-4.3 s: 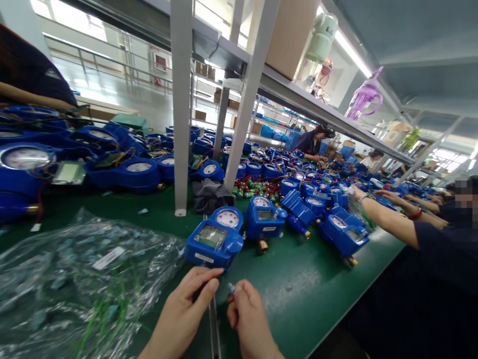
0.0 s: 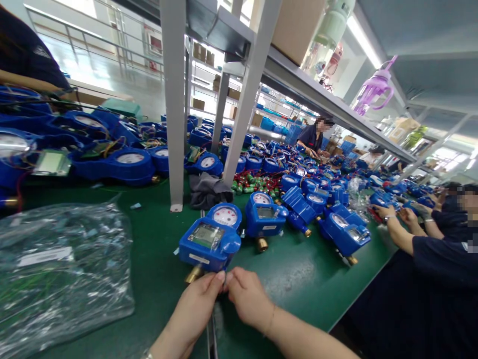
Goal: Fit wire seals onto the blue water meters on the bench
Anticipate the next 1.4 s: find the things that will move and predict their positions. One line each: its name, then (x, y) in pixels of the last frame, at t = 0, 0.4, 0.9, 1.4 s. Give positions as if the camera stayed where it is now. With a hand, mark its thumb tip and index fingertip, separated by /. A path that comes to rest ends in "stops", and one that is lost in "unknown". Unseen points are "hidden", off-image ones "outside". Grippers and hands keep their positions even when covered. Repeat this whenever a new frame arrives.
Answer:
blue water meter: (211, 237) (211, 237) (212, 241) (192, 290)
left hand: (228, 270)/(228, 290) (225, 270)/(225, 290) (221, 269)/(199, 238) (194, 338)/(175, 302)
right hand: (228, 278)/(227, 290) (227, 273)/(227, 285) (255, 230)/(281, 210) (257, 234)/(277, 220)

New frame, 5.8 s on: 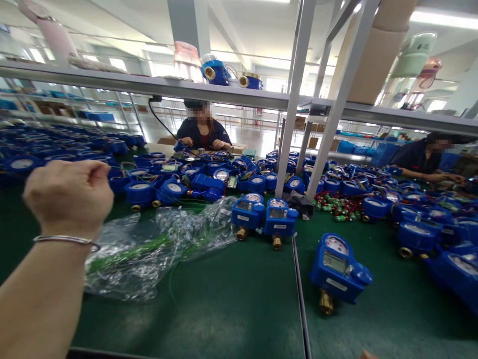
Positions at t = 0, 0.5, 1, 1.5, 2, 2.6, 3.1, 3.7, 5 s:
light blue seal with green wire: hidden hidden (373, 358) (416, 339) (452, 324) (416, 325) (390, 326) (387, 318) (373, 317)

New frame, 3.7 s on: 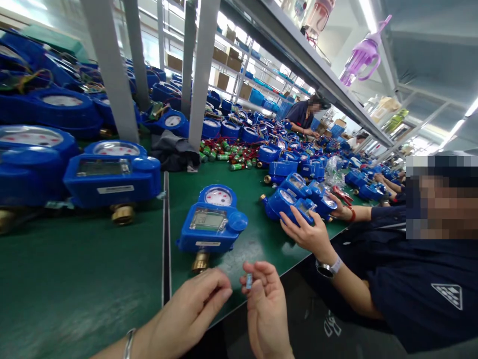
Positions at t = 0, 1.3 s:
light blue seal with green wire: (249, 281) (236, 288)
left hand: (229, 293)/(228, 303) (222, 292)/(217, 309)
right hand: (257, 282)/(258, 268) (235, 301)/(244, 278)

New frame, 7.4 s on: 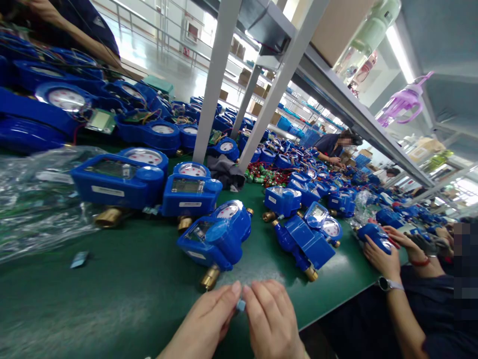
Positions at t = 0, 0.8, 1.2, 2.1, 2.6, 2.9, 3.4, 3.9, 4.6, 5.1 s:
light blue seal with green wire: (240, 304) (231, 296) (228, 298) (229, 290) (229, 298) (221, 299) (218, 299) (215, 299) (218, 291) (218, 284)
left hand: (245, 284)/(238, 310) (234, 279)/(235, 299) (234, 281)/(234, 300) (228, 274)/(235, 273) (227, 287)/(229, 298) (219, 293)/(223, 295) (214, 293)/(224, 292) (216, 286)/(219, 306) (217, 284)/(219, 302) (218, 278)/(217, 298)
right hand: (250, 313)/(243, 292) (238, 307)/(234, 299) (232, 301)/(233, 304) (242, 279)/(234, 271) (234, 260)/(229, 233) (236, 261)/(233, 237) (211, 294)/(211, 284) (228, 287)/(218, 283) (225, 290)/(215, 312) (222, 286)/(220, 300)

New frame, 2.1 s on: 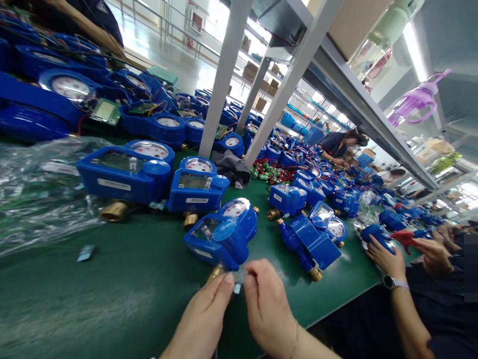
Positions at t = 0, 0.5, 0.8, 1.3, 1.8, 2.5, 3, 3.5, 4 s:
light blue seal with green wire: (237, 287) (236, 295) (228, 296) (225, 296) (223, 296) (225, 288) (225, 281) (226, 275) hidden
left hand: (236, 271)/(242, 270) (234, 284)/(235, 295) (226, 289)/(229, 291) (222, 290)/(231, 289) (224, 283)/(226, 303) (224, 281)/(226, 298) (226, 275)/(224, 295) (228, 270)/(230, 288) (181, 238)/(188, 227)
right hand: (250, 277)/(242, 268) (241, 257)/(237, 230) (244, 259)/(241, 234) (220, 291)/(219, 281) (236, 285)/(226, 280) (232, 287)/(222, 308) (229, 283)/(227, 297) (227, 286)/(225, 299) (221, 279)/(250, 244)

